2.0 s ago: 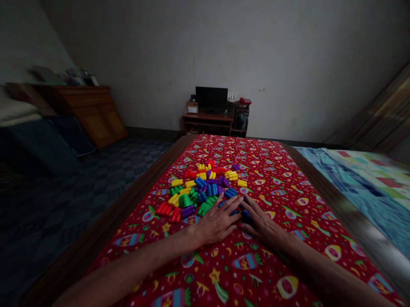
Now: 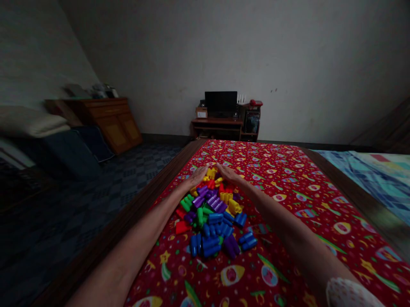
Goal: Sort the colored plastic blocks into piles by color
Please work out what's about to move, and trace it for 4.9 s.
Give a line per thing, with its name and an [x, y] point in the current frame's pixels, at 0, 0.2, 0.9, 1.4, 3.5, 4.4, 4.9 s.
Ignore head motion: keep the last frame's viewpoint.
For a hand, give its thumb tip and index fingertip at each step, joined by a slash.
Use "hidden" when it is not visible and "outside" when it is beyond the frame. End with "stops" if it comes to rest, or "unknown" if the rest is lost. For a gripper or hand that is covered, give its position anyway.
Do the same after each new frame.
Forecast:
pile of colored plastic blocks: [213, 213] [213, 218] [214, 223] [219, 224] hidden [250, 220] [257, 211]
left hand: [209, 166]/[212, 164] [213, 170]/[217, 167] [203, 233]/[199, 195] [215, 208]/[208, 168] unknown

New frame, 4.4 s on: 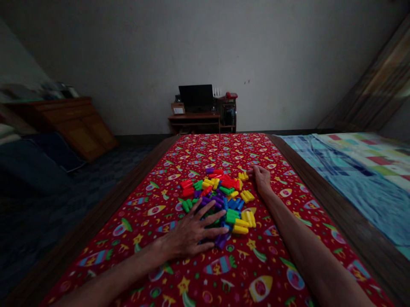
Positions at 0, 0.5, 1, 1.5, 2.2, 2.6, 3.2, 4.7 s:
pile of colored plastic blocks: [218, 201] [224, 194] [236, 198] [232, 198] [226, 189] [222, 196] stops
yellow plastic block: hidden hidden hidden hidden [259, 181] [260, 178] [276, 156] [276, 156]
yellow plastic block: hidden [251, 221] [251, 221] [251, 221] [240, 211] [243, 214] stops
left hand: [213, 247]/[229, 234] [196, 180]/[202, 170] [214, 175]/[217, 164] [223, 167]/[229, 166] [240, 205]/[246, 194] [191, 176]/[195, 172] [191, 179]/[195, 178] [193, 180]/[197, 181]
right hand: [252, 164]/[249, 168] [254, 165]/[250, 168] [257, 165]/[254, 163] [250, 159]/[237, 165] [254, 168]/[253, 168] [261, 181]/[261, 178] [256, 175]/[256, 177] unknown

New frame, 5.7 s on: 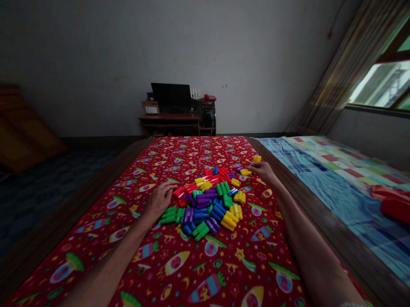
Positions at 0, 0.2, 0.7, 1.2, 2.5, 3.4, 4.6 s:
yellow plastic block: [236, 182] [236, 182] [233, 182] [250, 166] hidden hidden hidden
yellow plastic block: [240, 197] [240, 197] [240, 197] [240, 197] [243, 184] [253, 174] [253, 174]
yellow plastic block: [236, 211] [236, 211] [236, 211] [236, 211] [236, 211] [237, 215] [218, 190]
left hand: [171, 190]/[177, 189] [171, 190]/[177, 189] [171, 190]/[178, 189] [171, 190]/[178, 189] [170, 191]/[179, 189] [170, 191]/[178, 189] [205, 203]/[206, 194]
right hand: [247, 165]/[248, 170] [253, 160]/[252, 163] [235, 185]/[236, 185] [247, 169]/[244, 164] [242, 183]/[244, 186] [231, 209]/[229, 206] [218, 191]/[216, 188]

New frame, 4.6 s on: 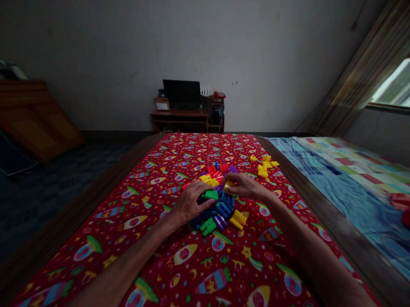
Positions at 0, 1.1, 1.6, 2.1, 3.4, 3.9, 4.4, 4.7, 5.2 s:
yellow plastic block: [227, 187] [287, 174] stops
yellow plastic block: [238, 220] [238, 220] [238, 220] [238, 220] [238, 220] [238, 220] [244, 218] [228, 193] [257, 157]
yellow plastic block: [213, 182] [224, 170] [259, 162] hidden hidden hidden hidden hidden hidden
yellow plastic block: [206, 178] [206, 178] [206, 178] [212, 174] [263, 164] hidden hidden hidden hidden
yellow plastic block: hidden hidden hidden hidden [206, 190] [212, 183] [268, 159] hidden hidden
left hand: [214, 199]/[214, 190] [192, 183]/[194, 188] [192, 183]/[196, 186] [191, 183]/[194, 187] [205, 191]/[207, 188] [212, 184]/[212, 182] [241, 230]/[252, 224] [226, 192]/[226, 182] [205, 178]/[208, 174]
right hand: [227, 188]/[224, 185] [232, 173]/[227, 172] [255, 163]/[252, 159] [210, 178]/[204, 171] [261, 165]/[260, 158] [213, 182]/[208, 181] [270, 161]/[269, 158] [239, 166]/[233, 172] [258, 159]/[256, 160]

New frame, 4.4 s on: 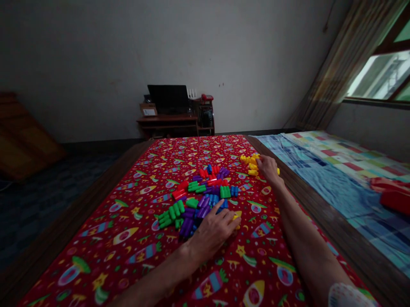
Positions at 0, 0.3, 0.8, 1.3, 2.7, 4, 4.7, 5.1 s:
yellow plastic block: [236, 217] [219, 195] [245, 156] hidden hidden hidden hidden hidden
left hand: [234, 230]/[244, 223] [216, 195]/[216, 184] [195, 183]/[198, 178] [149, 188]/[152, 183] unknown
right hand: [259, 159]/[257, 157] [227, 168]/[223, 173] [247, 159]/[245, 159] unknown

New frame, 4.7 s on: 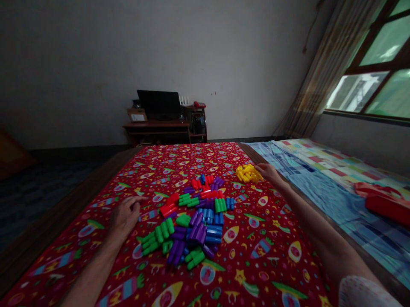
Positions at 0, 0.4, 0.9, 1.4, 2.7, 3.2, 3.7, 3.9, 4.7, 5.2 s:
pile of colored plastic blocks: [192, 220] [192, 220] [190, 223] [180, 233] [177, 239] [180, 236] [172, 233] stops
purple plastic block: hidden hidden hidden hidden hidden hidden [204, 202] [210, 178] [219, 176] [219, 176]
purple plastic block: hidden hidden hidden hidden hidden hidden [182, 196] [182, 196] [183, 193] [218, 173]
purple plastic block: [176, 252] [176, 252] [176, 252] [176, 252] [153, 303] stops
left hand: [137, 203]/[145, 202] [137, 203]/[146, 200] [136, 201]/[145, 196] [147, 198]/[157, 193] [233, 297]/[241, 273] [188, 216]/[196, 206] [142, 200]/[155, 199] [142, 199]/[155, 198] [141, 200]/[154, 200] [142, 200]/[156, 202]
right hand: [253, 166]/[254, 171] [253, 161]/[250, 169] [206, 174]/[200, 177] [190, 171]/[183, 174] [222, 192]/[213, 198] [213, 200]/[210, 202] [204, 198]/[201, 200] [214, 178]/[212, 179] [181, 199]/[178, 193] [212, 175]/[212, 173]

